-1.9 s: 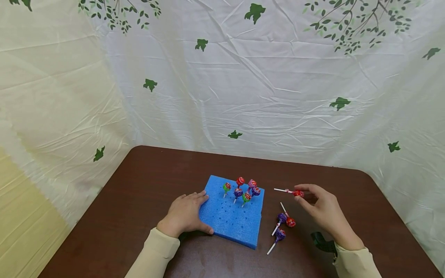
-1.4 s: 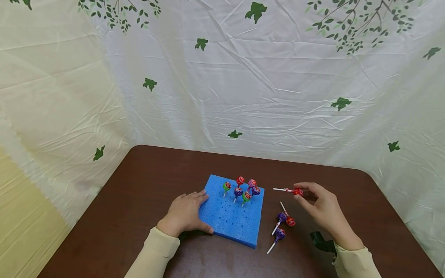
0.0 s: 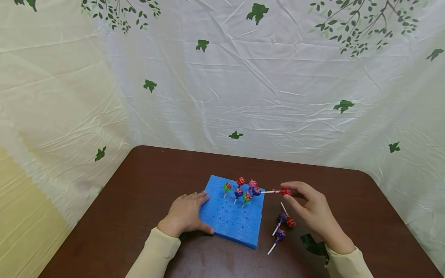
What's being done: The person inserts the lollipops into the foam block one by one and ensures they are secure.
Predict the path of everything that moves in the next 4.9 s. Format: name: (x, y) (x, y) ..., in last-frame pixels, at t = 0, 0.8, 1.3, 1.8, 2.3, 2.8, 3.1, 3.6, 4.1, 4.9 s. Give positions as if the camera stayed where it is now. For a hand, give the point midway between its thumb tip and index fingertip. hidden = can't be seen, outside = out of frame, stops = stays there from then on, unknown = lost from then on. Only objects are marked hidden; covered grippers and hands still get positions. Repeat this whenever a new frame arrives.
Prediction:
red lollipop: (285, 192) (253, 193) (237, 193) (227, 195) (224, 196) (222, 198) stops
right hand: (288, 190) (258, 193) (240, 193) (232, 195) (229, 196) stops

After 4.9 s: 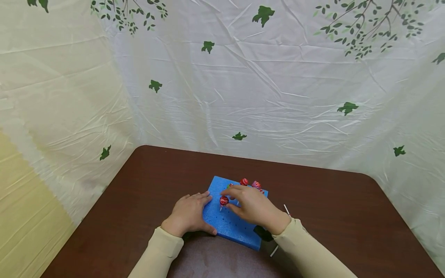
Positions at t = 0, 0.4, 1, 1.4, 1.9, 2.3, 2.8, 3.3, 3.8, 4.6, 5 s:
red lollipop: hidden hidden (293, 224) (293, 224) (293, 224) (294, 224) (294, 223) (295, 222) (298, 213) (283, 194) (269, 189)
right hand: (232, 199) (249, 191) (283, 195) (291, 209) (294, 217) (294, 219) (295, 221) (297, 221) (302, 212) (287, 194) (274, 189)

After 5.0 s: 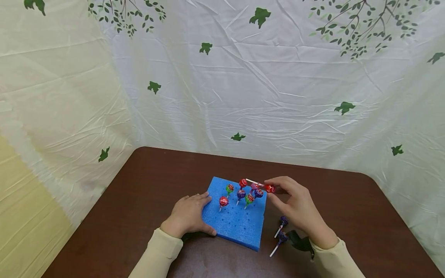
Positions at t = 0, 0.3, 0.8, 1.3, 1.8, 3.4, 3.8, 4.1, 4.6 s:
red lollipop: (268, 188) (263, 189) (260, 191) (258, 194) (251, 199) (233, 202) stops
right hand: (273, 189) (267, 189) (266, 192) (262, 194) (255, 199) (238, 202) stops

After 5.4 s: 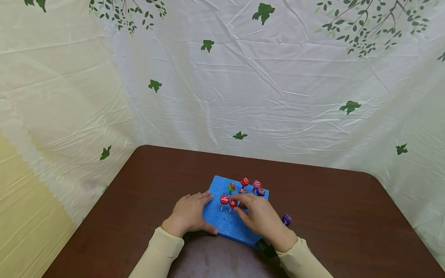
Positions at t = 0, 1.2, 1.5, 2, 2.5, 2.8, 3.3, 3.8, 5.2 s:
purple lollipop: (286, 221) (286, 221) (286, 221) (286, 221) (286, 221) (286, 220) (286, 219) (287, 214) (280, 205)
right hand: (239, 203) (283, 194) (289, 201) (292, 207) (291, 214) (290, 216) (291, 216) (292, 211) (284, 203)

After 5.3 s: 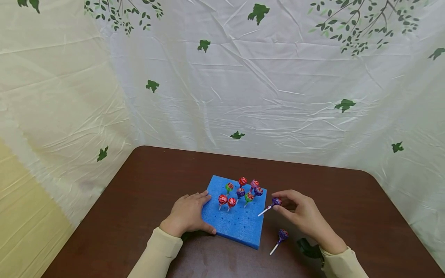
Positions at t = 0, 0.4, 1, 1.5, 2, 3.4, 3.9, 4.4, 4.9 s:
purple lollipop: (275, 202) (266, 200) (259, 200) (257, 202) (256, 204) (253, 207) stops
right hand: (280, 201) (272, 198) (264, 200) (263, 202) (261, 203) (259, 206) (259, 207) (259, 207) (263, 205)

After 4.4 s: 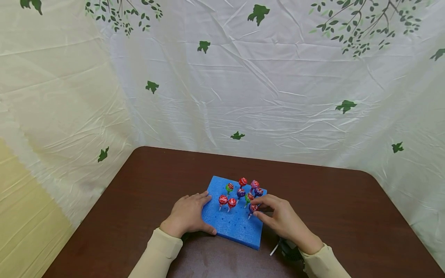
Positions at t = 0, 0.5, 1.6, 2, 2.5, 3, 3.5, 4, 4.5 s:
purple lollipop: (277, 246) (277, 246) (277, 246) (277, 246) (277, 246) (280, 237) (280, 237) (282, 228) (278, 218)
right hand: (259, 208) (263, 206) (278, 212) (281, 219) (283, 229) (284, 231) (286, 232) (287, 224) (283, 213)

